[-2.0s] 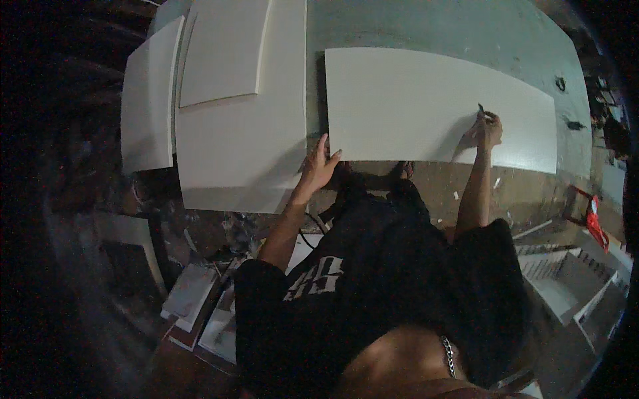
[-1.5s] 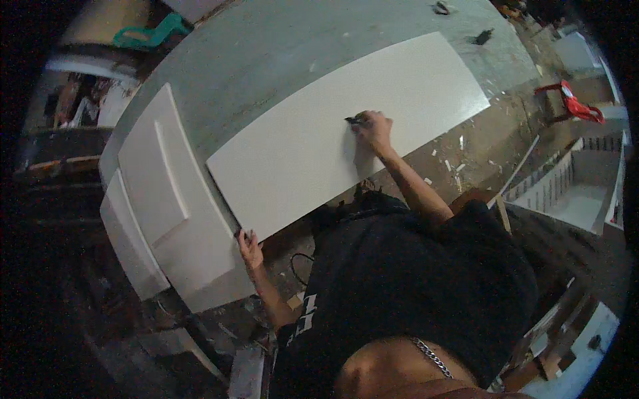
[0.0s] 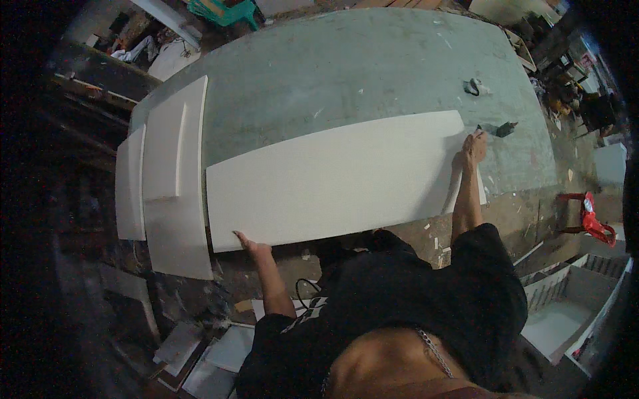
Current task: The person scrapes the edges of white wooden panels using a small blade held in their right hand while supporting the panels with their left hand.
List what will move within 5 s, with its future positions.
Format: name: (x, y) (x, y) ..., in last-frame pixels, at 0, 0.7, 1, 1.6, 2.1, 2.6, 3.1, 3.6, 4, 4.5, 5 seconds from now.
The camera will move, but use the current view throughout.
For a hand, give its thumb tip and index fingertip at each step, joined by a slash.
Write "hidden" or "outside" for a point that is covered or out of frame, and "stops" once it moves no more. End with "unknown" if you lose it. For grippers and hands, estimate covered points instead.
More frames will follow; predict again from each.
long white wooden panel: (344, 182) (382, 183) (406, 216) (416, 257) (396, 234) (381, 215) (362, 177) (361, 165) (373, 171) (381, 171) (381, 171)
small black blade: (478, 130) (429, 350) (366, 371) (321, 379) (315, 347) (337, 311) (365, 262) (392, 205) (391, 216) (382, 216) (469, 259)
left hand: (233, 230)/(242, 219) (319, 87)/(335, 89) (388, 89)/(393, 100) (443, 140)/(436, 147) (355, 152)/(360, 148) (239, 246)/(266, 251) (235, 195)/(239, 187) (241, 169)/(232, 158) (250, 152)/(244, 143) (232, 143)/(220, 126) (397, 172)/(402, 156)
right hand: (473, 132)/(476, 131) (436, 361)/(437, 358) (367, 374)/(370, 368) (321, 379)/(326, 373) (321, 358)/(325, 350) (308, 312)/(306, 304) (384, 263)/(380, 256) (400, 207)/(395, 209) (394, 216)/(388, 217) (384, 214)/(378, 217) (467, 262)/(464, 262)

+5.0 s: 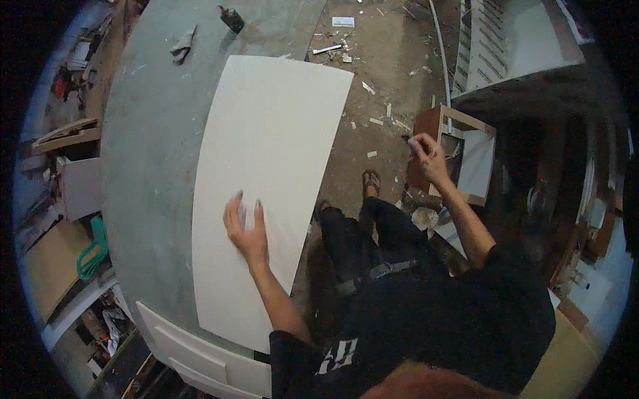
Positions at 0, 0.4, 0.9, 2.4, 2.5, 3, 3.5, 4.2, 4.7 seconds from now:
long white wooden panel: (262, 180) (262, 180) (277, 209) (277, 220) stops
small black blade: (408, 140) (389, 76) (270, 44) (228, 71) stops
left hand: (257, 208)/(240, 196) (257, 72)/(241, 62) (227, 85)/(213, 84) stops
right hand: (410, 144)/(409, 147) (392, 79)/(388, 75) (282, 40)/(271, 39) (239, 59)/(226, 65) (238, 59)/(225, 66) (233, 61)/(228, 66) stops

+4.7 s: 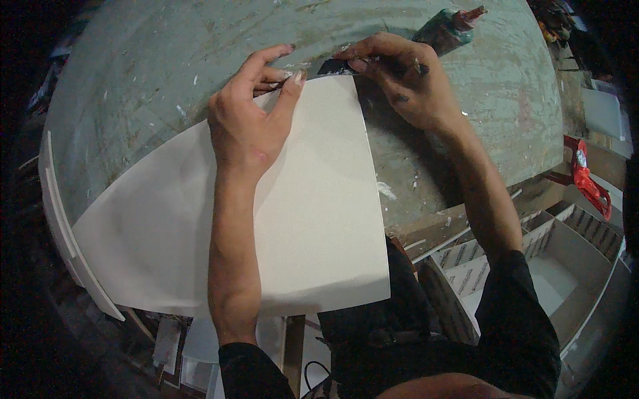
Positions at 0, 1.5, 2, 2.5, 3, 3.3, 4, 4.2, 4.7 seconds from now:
small black blade: (336, 67) (338, 66) (348, 66) (341, 81) (344, 93) (337, 93) (354, 195) (361, 182) (353, 202)
left hand: (298, 77)/(289, 53) (298, 76)/(290, 55) (298, 76)/(290, 55) (297, 73)/(289, 54) (293, 75)/(285, 54) (295, 71)/(286, 49) (287, 72)/(278, 52) (280, 67)/(274, 48) (264, 59)/(261, 44)
right hand: (360, 63)/(348, 59) (359, 64)/(351, 60) (371, 63)/(361, 56) (369, 75)/(357, 74) (371, 91)/(361, 85) (363, 91)/(354, 83) (393, 200)/(368, 189) (394, 187)/(378, 178) (389, 198)/(376, 198)

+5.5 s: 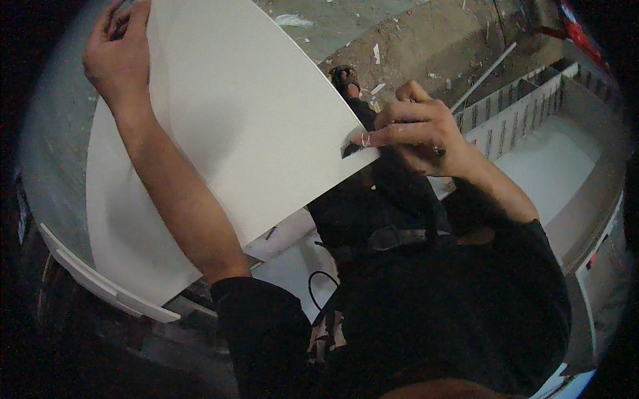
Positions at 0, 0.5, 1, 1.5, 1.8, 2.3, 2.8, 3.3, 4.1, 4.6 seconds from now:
long white wooden panel: (190, 160) (210, 161) (226, 177) (219, 166) (222, 178) (224, 178) (225, 173) (227, 178) (223, 186) (207, 144)
small black blade: (353, 149) (399, 113) (371, 142) (382, 122) (379, 130) (408, 128) (380, 131) (353, 157) (286, 204) (296, 187)
left hand: outside (301, 8)/outside (341, 39)/outside (334, 48)/(345, 18) (336, 53)/(340, 21) (340, 54)/(342, 21) (347, 52)/(352, 19) (348, 49)/(353, 16) (352, 50)/(360, 28) (156, 157)/(134, 123)
right hand: (397, 150)/(369, 141) (418, 119)/(415, 103) (404, 149)/(393, 136) (403, 131)/(400, 115) (400, 139)/(397, 128) (423, 143)/(425, 132) (399, 145)/(398, 134) (374, 173)/(375, 161) (311, 218)/(301, 212) (315, 203)/(309, 193)

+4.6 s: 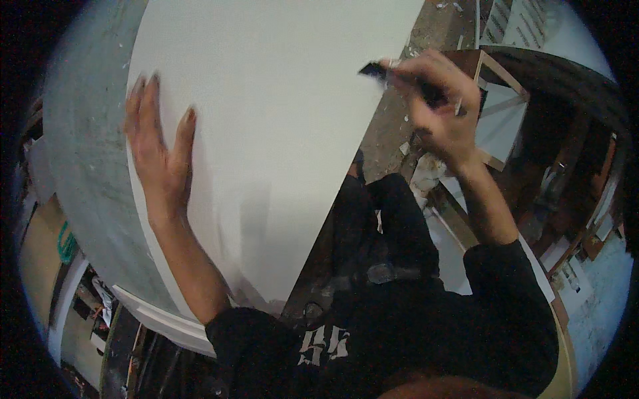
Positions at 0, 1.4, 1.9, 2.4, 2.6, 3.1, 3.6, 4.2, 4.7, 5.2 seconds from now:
long white wooden panel: (255, 100) (245, 155) (233, 187) (226, 192) (222, 198) (229, 224) (222, 249) (223, 265) (230, 276) (232, 272)
small black blade: (374, 70) (303, 232) (330, 132) (286, 264) (282, 268) (285, 267) (287, 297) (281, 286) (277, 313) (273, 305)
left hand: (191, 111)/(156, 77) (165, 119)/(127, 108) (180, 203)/(139, 176) (177, 217)/(136, 197) (177, 216)/(135, 197) (178, 229)/(138, 209) (178, 252)/(134, 230) (188, 272)/(153, 264) (197, 283)/(155, 265) (191, 279)/(154, 261)
right hand: (408, 84)/(392, 65) (334, 233)/(315, 231) (348, 142)/(339, 131) (308, 267)/(292, 266) (302, 270)/(291, 269) (300, 271)/(292, 270) (302, 302)/(293, 301) (294, 291)/(286, 290) (288, 314)/(282, 317) (285, 309)/(278, 308)

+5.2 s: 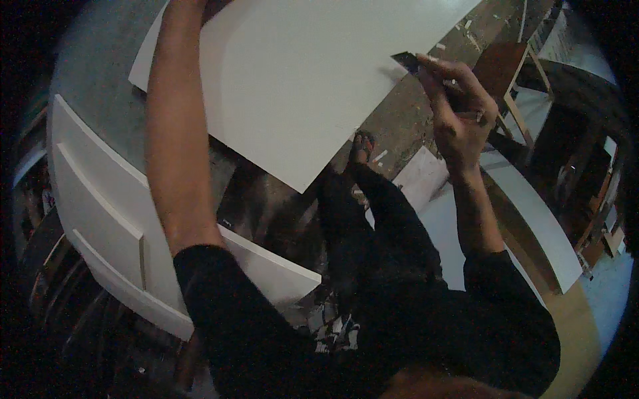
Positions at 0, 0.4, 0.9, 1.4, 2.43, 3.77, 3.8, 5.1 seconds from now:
long white wooden panel: (310, 30) (307, 40) (325, 51) hidden hidden (271, 66) (271, 66) (264, 76)
small black blade: (406, 62) (369, 100) (339, 141) (337, 137) (310, 161) (384, 135) (383, 135) (343, 146)
right hand: (425, 78)/(422, 61) (397, 112)/(388, 97) (363, 149)/(356, 142) (355, 153)/(352, 140) (329, 169)/(326, 163) (389, 144)/(387, 133) (389, 144)/(387, 134) (349, 150)/(346, 149)

